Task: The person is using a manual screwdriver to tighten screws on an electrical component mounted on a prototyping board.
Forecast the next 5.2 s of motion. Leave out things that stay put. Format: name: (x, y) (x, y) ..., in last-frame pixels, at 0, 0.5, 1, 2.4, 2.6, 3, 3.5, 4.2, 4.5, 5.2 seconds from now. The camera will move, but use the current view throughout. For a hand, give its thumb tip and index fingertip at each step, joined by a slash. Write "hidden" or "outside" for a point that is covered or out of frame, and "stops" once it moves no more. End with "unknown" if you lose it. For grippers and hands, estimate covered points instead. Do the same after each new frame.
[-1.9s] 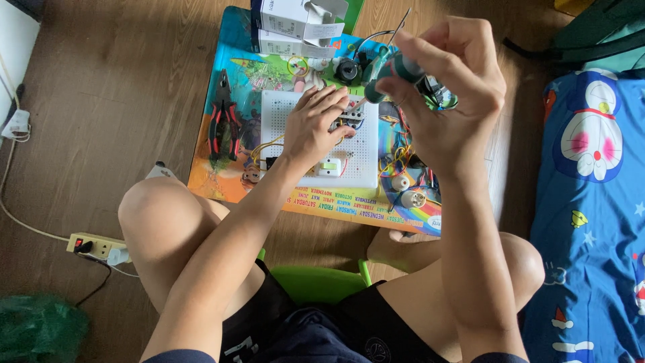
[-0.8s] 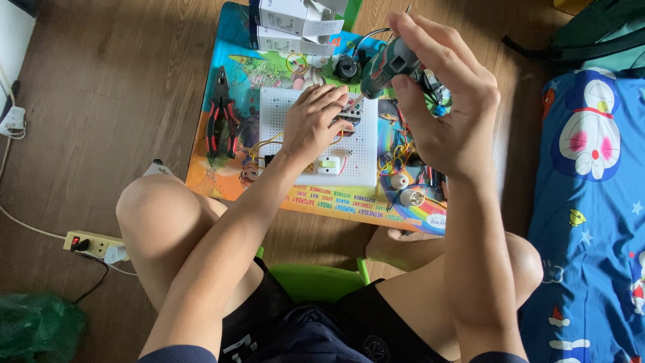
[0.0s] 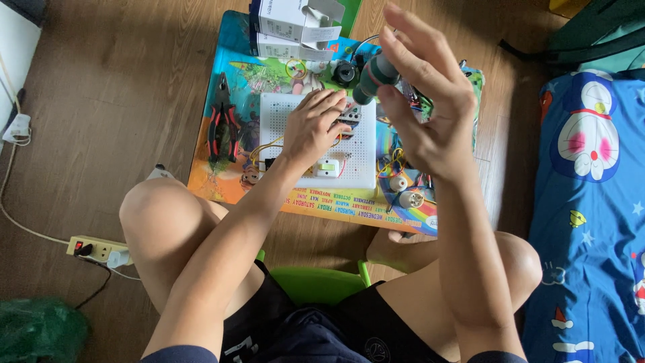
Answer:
right hand: (385, 82)/(380, 38) (369, 66)/(394, 34) (382, 76)/(388, 33) (380, 86)/(377, 59) (368, 79)/(374, 50) (359, 87)/(366, 62) (357, 81)/(376, 59) (373, 69)/(390, 48) (381, 76)/(388, 48) (366, 63)/(404, 42)

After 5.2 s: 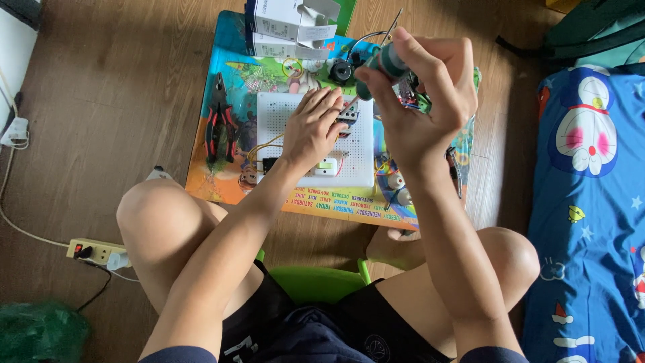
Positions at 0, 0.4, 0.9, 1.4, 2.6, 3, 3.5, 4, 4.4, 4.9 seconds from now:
green and gray screwdriver: (375, 75) (367, 77) (365, 76) (368, 75) (352, 83) (364, 78) (361, 78) (360, 76) (359, 76) (355, 80)
right hand: (359, 60)/(396, 39) (375, 76)/(376, 54) (366, 72)/(374, 43) (360, 61)/(381, 36) (360, 86)/(348, 60) (343, 67)/(373, 41) (365, 75)/(365, 45) (352, 82)/(367, 44) (358, 70)/(370, 41) (365, 84)/(362, 56)

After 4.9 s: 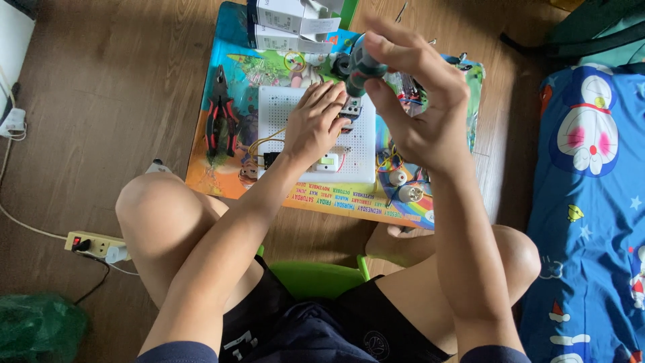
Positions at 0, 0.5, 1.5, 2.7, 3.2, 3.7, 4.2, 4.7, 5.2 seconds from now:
green and gray screwdriver: (361, 73) (359, 70) (364, 72) (368, 70) (368, 72) (365, 68) (369, 69) (367, 74) (374, 69)
right hand: (371, 77)/(368, 48) (343, 65)/(374, 36) (373, 71)/(372, 52) (364, 63)/(376, 38) (380, 70)/(378, 53) (345, 76)/(375, 44) (353, 64)/(378, 41) (377, 76)/(374, 52) (354, 67)/(392, 33)

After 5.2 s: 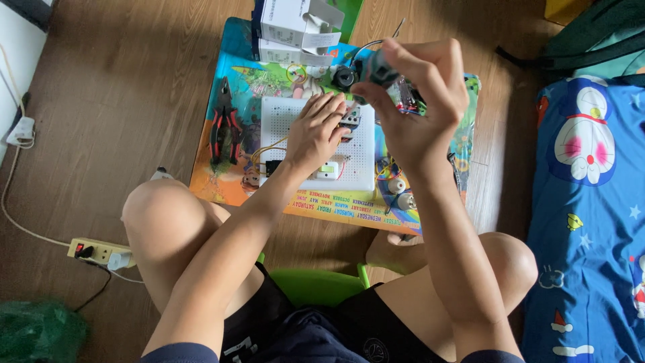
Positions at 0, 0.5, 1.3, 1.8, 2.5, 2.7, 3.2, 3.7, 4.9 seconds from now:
right hand: (350, 79)/(385, 48) (362, 77)/(372, 53) (362, 71)/(376, 49) (371, 82)/(370, 60) (377, 75)/(372, 53) (368, 76)/(372, 58) (364, 77)/(369, 56) (356, 73)/(363, 55) (366, 72)/(380, 60)

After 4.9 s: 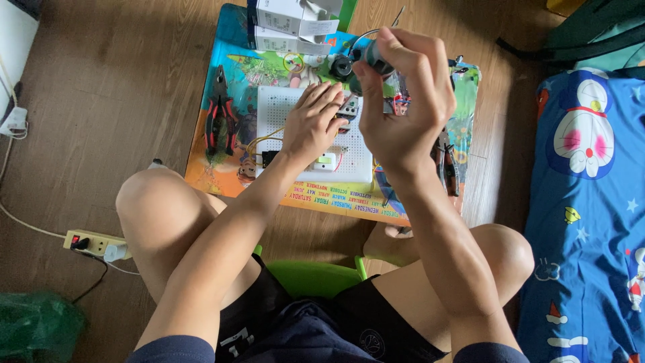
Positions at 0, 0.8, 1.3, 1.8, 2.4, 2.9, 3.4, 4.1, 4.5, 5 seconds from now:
green and gray screwdriver: (367, 71) (369, 69) (364, 68) (384, 56) (391, 54) (389, 54) (389, 55) (385, 54) (390, 52) (384, 53)
left hand: (347, 117)/(343, 96) (347, 116)/(342, 97) (348, 117)/(343, 97) (351, 123)/(335, 118) (355, 126)/(344, 126) (352, 131)/(342, 129) (347, 128)/(338, 127) (344, 126)/(341, 127) stops
right hand: (363, 54)/(377, 42) (361, 65)/(369, 46) (361, 60)/(371, 42) (374, 54)/(399, 15) (381, 49)/(405, 12) (380, 52)/(402, 14) (379, 51)/(403, 13) (379, 50)/(400, 14) (383, 41)/(403, 16) (377, 40)/(405, 14)

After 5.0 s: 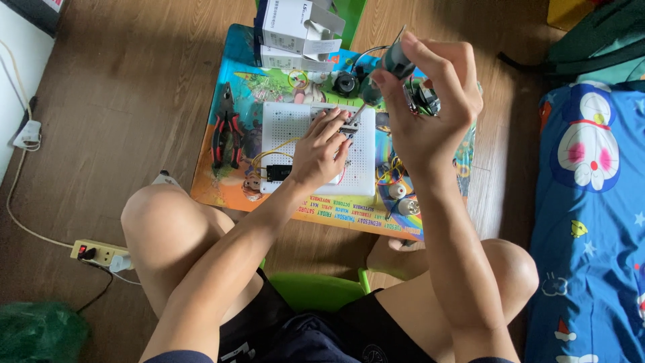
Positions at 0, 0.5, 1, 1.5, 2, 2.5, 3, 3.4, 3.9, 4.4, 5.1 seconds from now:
green and gray screwdriver: (384, 78) (373, 86) (376, 88) (373, 87) (374, 87) (375, 89) (374, 88) (372, 90) (379, 90) (374, 89) (372, 92)
right hand: (377, 65)/(403, 43) (387, 84)/(381, 51) (381, 77)/(387, 54) (390, 81)/(383, 55) (367, 83)/(383, 60) (392, 87)/(380, 62) (383, 83)/(389, 51) (363, 83)/(380, 60) (401, 88)/(386, 55) (387, 85)/(382, 57) (388, 88)/(387, 52)

